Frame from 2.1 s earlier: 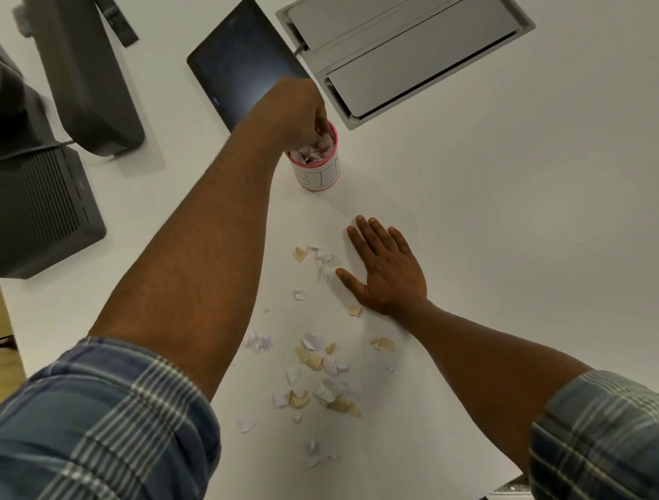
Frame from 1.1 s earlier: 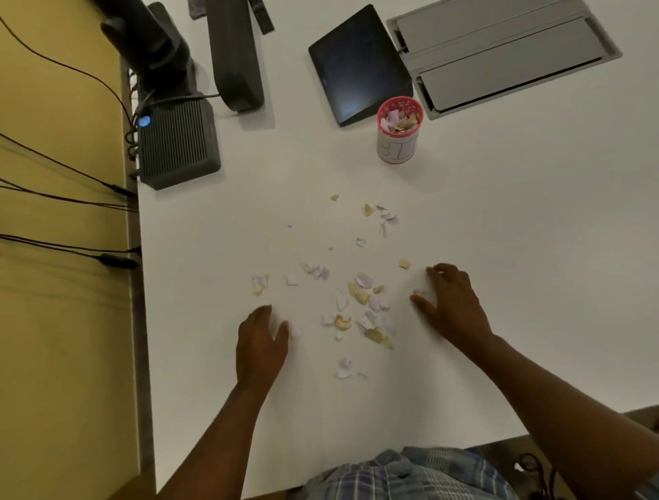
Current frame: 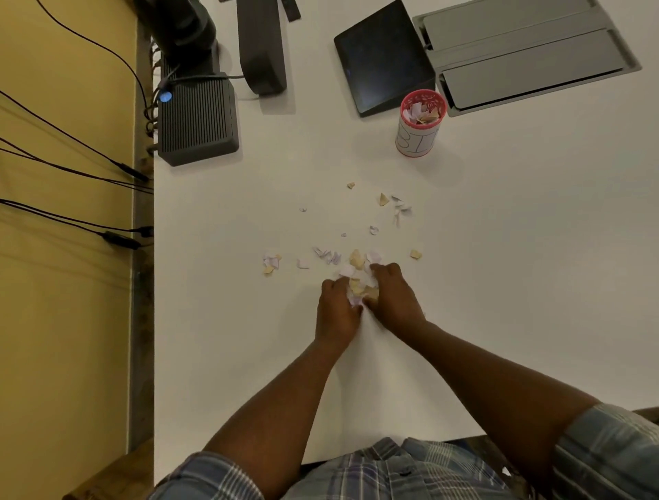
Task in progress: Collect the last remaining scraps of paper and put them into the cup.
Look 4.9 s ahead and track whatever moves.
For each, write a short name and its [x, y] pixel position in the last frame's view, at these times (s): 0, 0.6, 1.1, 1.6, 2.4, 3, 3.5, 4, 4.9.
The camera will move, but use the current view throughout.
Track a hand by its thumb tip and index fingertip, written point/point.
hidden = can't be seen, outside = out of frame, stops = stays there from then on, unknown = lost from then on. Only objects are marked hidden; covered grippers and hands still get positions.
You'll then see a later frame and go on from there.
pile of white and tan paper scraps: [359, 280] [354, 270] [354, 270] [350, 272] [358, 271] [358, 272] [358, 260] [363, 271] [361, 269]
small bunch of paper scraps: hidden hidden hidden hidden hidden hidden hidden [341, 259] [334, 230]
left hand: [361, 301]/[349, 279] [281, 266]/[257, 255] [311, 239]/[308, 225] [324, 224]/[326, 213] [352, 279]/[346, 261] [364, 301]/[332, 258] [353, 260]/[352, 259] [336, 257]/[339, 251] [340, 224]/[334, 222]
right hand: [360, 296]/[372, 265] [390, 258]/[418, 237] [399, 215]/[418, 201] [351, 229]/[352, 217] [372, 256]/[361, 241] [360, 287]/[374, 258] [373, 264]/[366, 255] [392, 247]/[389, 243] [413, 113]/[428, 97]

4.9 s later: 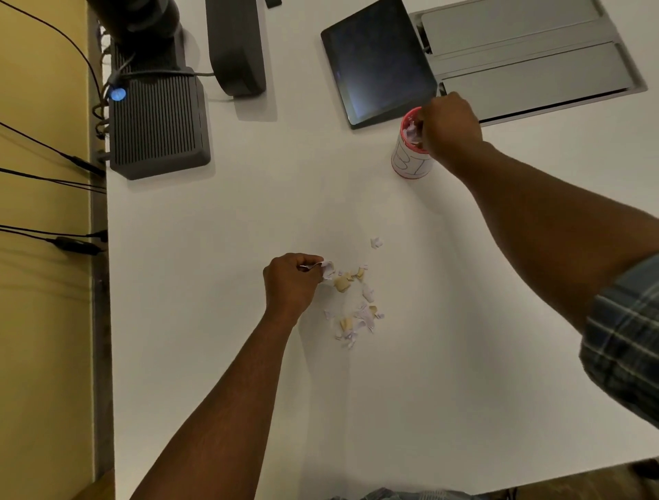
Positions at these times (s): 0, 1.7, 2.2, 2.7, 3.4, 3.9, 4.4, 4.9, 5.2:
pile of white and tan paper scraps: [353, 307] [353, 307] [353, 307] [353, 307] [355, 317] [352, 330] [354, 337] [405, 265] [428, 172]
small bunch of paper scraps: [325, 270] [432, 133] [436, 140] [424, 134] stops
small bunch of paper scraps: hidden hidden hidden hidden hidden hidden [342, 338] [314, 284] [318, 270]
left hand: [332, 263]/[324, 260] [438, 131]/[421, 112] [431, 134]/[427, 126] [370, 180]/[376, 167] [341, 304]/[343, 307] [361, 341]/[338, 302] [342, 337]/[346, 341] [317, 290]/[321, 281] [319, 272]/[325, 265]
right hand: [414, 133]/[431, 115] [397, 254]/[422, 221] [398, 253]/[421, 220] [400, 255]/[420, 221] [370, 311]/[360, 297] [364, 334]/[357, 296] [375, 336]/[366, 332] [401, 264]/[402, 258] [420, 170]/[423, 163]

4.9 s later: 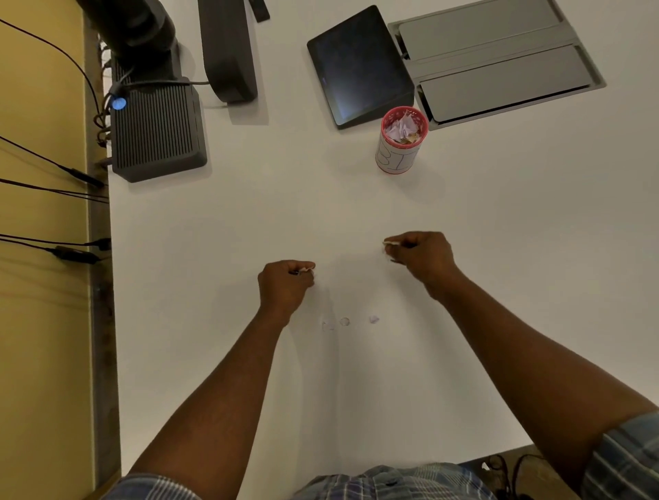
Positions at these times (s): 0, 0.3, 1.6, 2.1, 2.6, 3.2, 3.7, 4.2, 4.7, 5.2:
pile of white and tan paper scraps: [390, 248] [407, 161] [406, 127] stops
small bunch of paper scraps: [307, 270] [310, 256] [351, 206] [407, 126] [409, 135] [402, 128] stops
left hand: [310, 276]/[313, 267] [312, 259]/[316, 252] [354, 209]/[357, 202] [411, 123]/[401, 110] [408, 131]/[410, 111] [316, 236]/[323, 230] [304, 279]/[310, 279] [327, 240]/[330, 232] [383, 113]/[389, 111] [377, 126]/[385, 115]
right hand: [386, 247]/[387, 241] [399, 160]/[401, 154] [405, 124]/[411, 115] [376, 276]/[377, 259] [350, 337]/[353, 295] [346, 340]/[344, 345] [345, 333]/[338, 331] [412, 220]/[414, 216] [413, 105]/[409, 108] [423, 107]/[414, 106]

